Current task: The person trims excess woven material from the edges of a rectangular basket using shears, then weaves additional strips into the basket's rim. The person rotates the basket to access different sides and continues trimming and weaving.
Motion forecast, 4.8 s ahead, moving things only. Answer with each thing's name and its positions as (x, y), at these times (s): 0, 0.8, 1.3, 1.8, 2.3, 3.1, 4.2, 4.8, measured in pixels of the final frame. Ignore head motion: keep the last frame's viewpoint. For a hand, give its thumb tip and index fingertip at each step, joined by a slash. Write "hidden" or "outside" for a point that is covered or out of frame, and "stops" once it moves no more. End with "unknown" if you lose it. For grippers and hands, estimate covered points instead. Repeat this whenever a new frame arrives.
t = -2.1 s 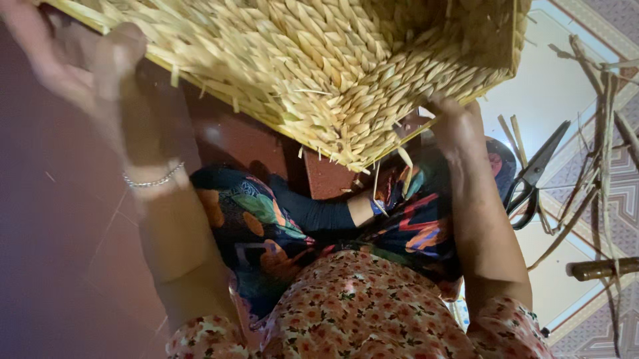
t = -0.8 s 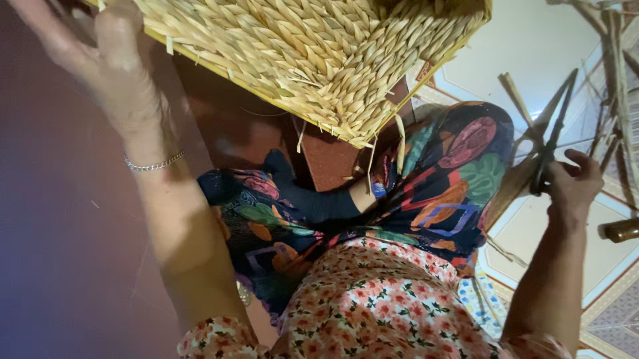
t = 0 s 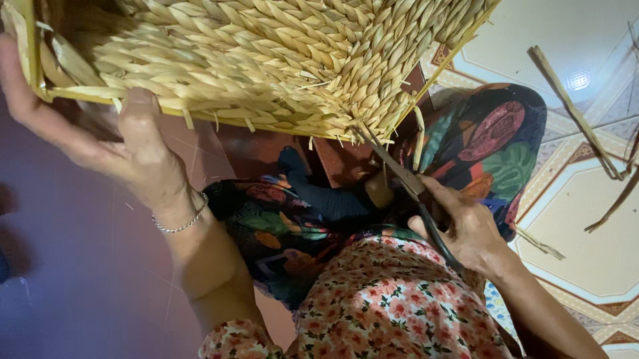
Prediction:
rectangular woven basket: (245, 55) (246, 58) (244, 62) (330, 64) (381, 38) (367, 14) (378, 38) (379, 35)
black-handled metal shears: (411, 187) (392, 186) (419, 173) (393, 177) (359, 180) (401, 121) (361, 131) (355, 136)
left hand: (141, 98)/(31, 61) (130, 113)/(35, 76) (151, 112)/(39, 79) (144, 44)/outside outside (284, 111)/(281, 81) (295, 101)/(287, 85) (294, 106)/(292, 89)
right hand: (409, 220)/(425, 176) (386, 210)/(401, 172) (412, 202)/(428, 160) (393, 202)/(401, 168) (353, 202)/(364, 171) (406, 155)/(398, 98) (384, 161)/(384, 119) (373, 164)/(363, 117)

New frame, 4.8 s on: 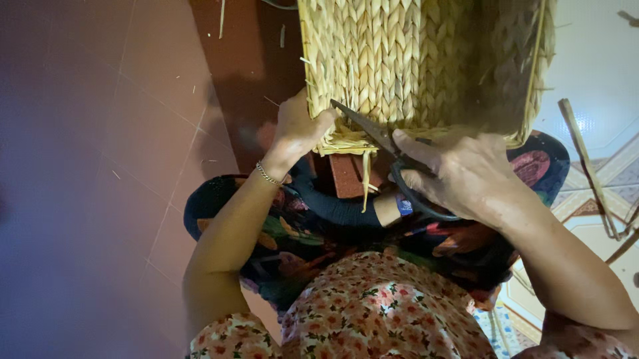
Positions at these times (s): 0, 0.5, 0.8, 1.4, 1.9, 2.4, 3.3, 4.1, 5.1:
rectangular woven basket: (424, 60) (429, 55) (429, 55) (424, 57) (426, 62) (430, 65) (407, 69) (391, 28) outside
black-handled metal shears: (393, 150) (390, 148) (383, 148) (371, 149) (389, 150) (383, 151) (509, 206) (522, 98) (390, 98)
left hand: (330, 111)/(328, 95) (332, 115)/(328, 94) (326, 123)/(328, 93) (324, 124)/(330, 94) (327, 117)/(330, 93) (327, 122)/(331, 96) (325, 121)/(320, 102) (294, 35)/(297, 17) (339, 114)/(345, 99)
right hand: (404, 179)/(399, 133) (405, 177)/(395, 132) (401, 175)/(391, 127) (394, 172)/(387, 129) (406, 177)/(454, 182) (400, 172)/(388, 131) (509, 236)/(515, 188) (507, 127)/(512, 106) (393, 127)/(406, 81)

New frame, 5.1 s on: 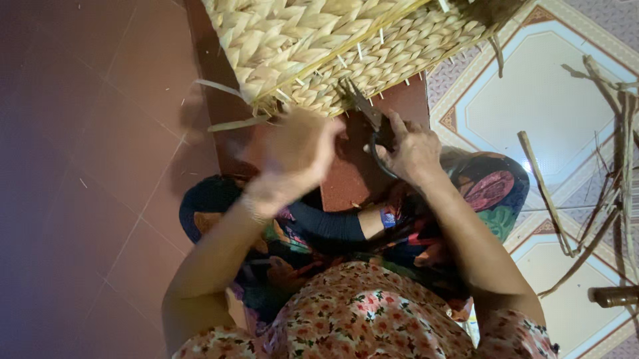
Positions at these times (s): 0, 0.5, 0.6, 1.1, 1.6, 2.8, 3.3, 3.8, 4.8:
rectangular woven basket: (344, 35) (344, 35) (326, 33) (318, 30) (326, 30) (332, 29) (362, 23) stops
black-handled metal shears: (377, 122) (370, 105) (371, 100) (364, 90) (370, 94) (403, 94) (401, 93) (412, 87) (359, 106)
left hand: (333, 136)/(338, 123) (310, 85)/(305, 59) (305, 76)/(299, 53) (298, 58)/(294, 50) (298, 55)/(298, 61) (331, 78)/(335, 69) (345, 147)/(342, 152) (342, 203)/(341, 190) (348, 197)/(347, 184)
right hand: (379, 148)/(392, 108) (376, 134)/(376, 90) (378, 133)/(378, 88) (369, 122)/(368, 75) (382, 102)/(367, 72) (408, 124)/(407, 83) (405, 116)/(401, 78) (409, 107)/(419, 67) (366, 120)/(369, 90)

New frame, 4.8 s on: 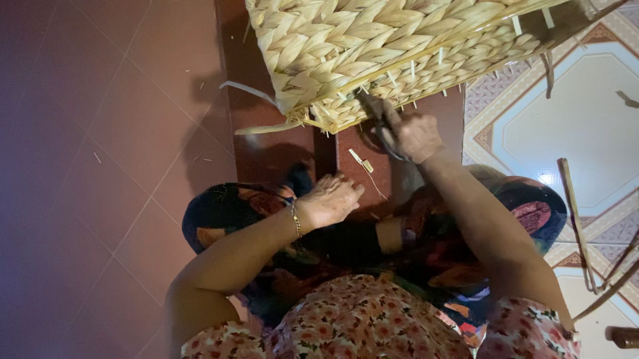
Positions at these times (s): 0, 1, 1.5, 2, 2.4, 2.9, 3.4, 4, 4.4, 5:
rectangular woven basket: (399, 45) (399, 45) outside outside (480, 5) outside outside (541, 24) (521, 62) (496, 143)
black-handled metal shears: (379, 118) (606, 162) (580, 170) stops
left hand: (355, 206)/(356, 193) (209, 7)/(231, 5) outside outside (346, 103)/(335, 69) outside (374, 52)/outside (358, 72)/(361, 47) (371, 83)/(364, 38) (342, 119)/(329, 83)
right hand: (381, 131)/(388, 101) (583, 176)/(606, 177) outside outside outside/(631, 59) outside outside outside (634, 155)/outside (561, 229)/(599, 220)

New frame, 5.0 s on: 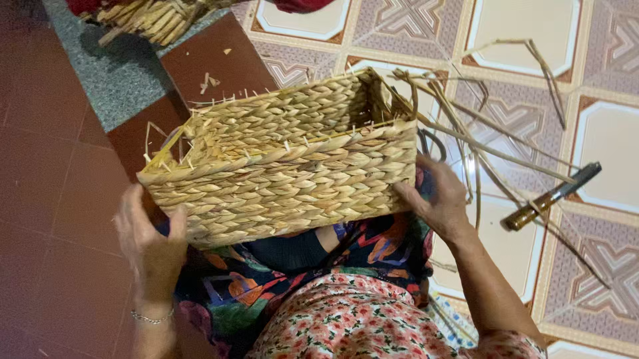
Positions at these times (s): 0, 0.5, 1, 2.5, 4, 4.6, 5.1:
rectangular woven basket: (285, 162) (291, 147) (295, 147) (303, 161) (315, 159) (314, 160) (322, 163)
left hand: (176, 209)/(148, 192) (372, 127)/(411, 98) (384, 111)/(399, 96) (312, 157)/(309, 139) (263, 176)/(275, 146) (251, 198)/(250, 166) (234, 190)/(254, 170)
right hand: (401, 183)/(415, 162) (414, 128)/(428, 109) (412, 129)/(415, 105) (368, 171)/(359, 147) (318, 173)/(305, 157) (296, 180)/(269, 169) (291, 177)/(272, 166)

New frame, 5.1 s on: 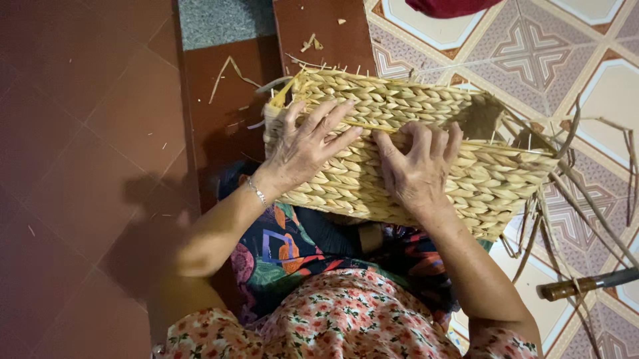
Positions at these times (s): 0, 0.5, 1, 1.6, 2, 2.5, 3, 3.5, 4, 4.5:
rectangular woven basket: (404, 155) (401, 153) (404, 152) (415, 151) (407, 150) (399, 147) (395, 151) (358, 97) (364, 105) (382, 154)
left hand: (327, 141)/(357, 130) (291, 127)/(278, 99) (305, 137)/(316, 118) (334, 141)/(321, 103) (295, 158)/(280, 126) (281, 138)/(271, 122) (266, 128)/(273, 113) (313, 201)/(261, 105) (392, 210)/(394, 163) (334, 200)/(320, 177)
right hand: (385, 151)/(379, 132) (382, 149)/(368, 136) (350, 151)/(337, 125) (344, 143)/(339, 114) (412, 131)/(420, 110) (455, 125)/(455, 125) (449, 119)/(451, 126) (518, 93)/(494, 112) (502, 181)/(490, 158) (442, 215)/(501, 165)

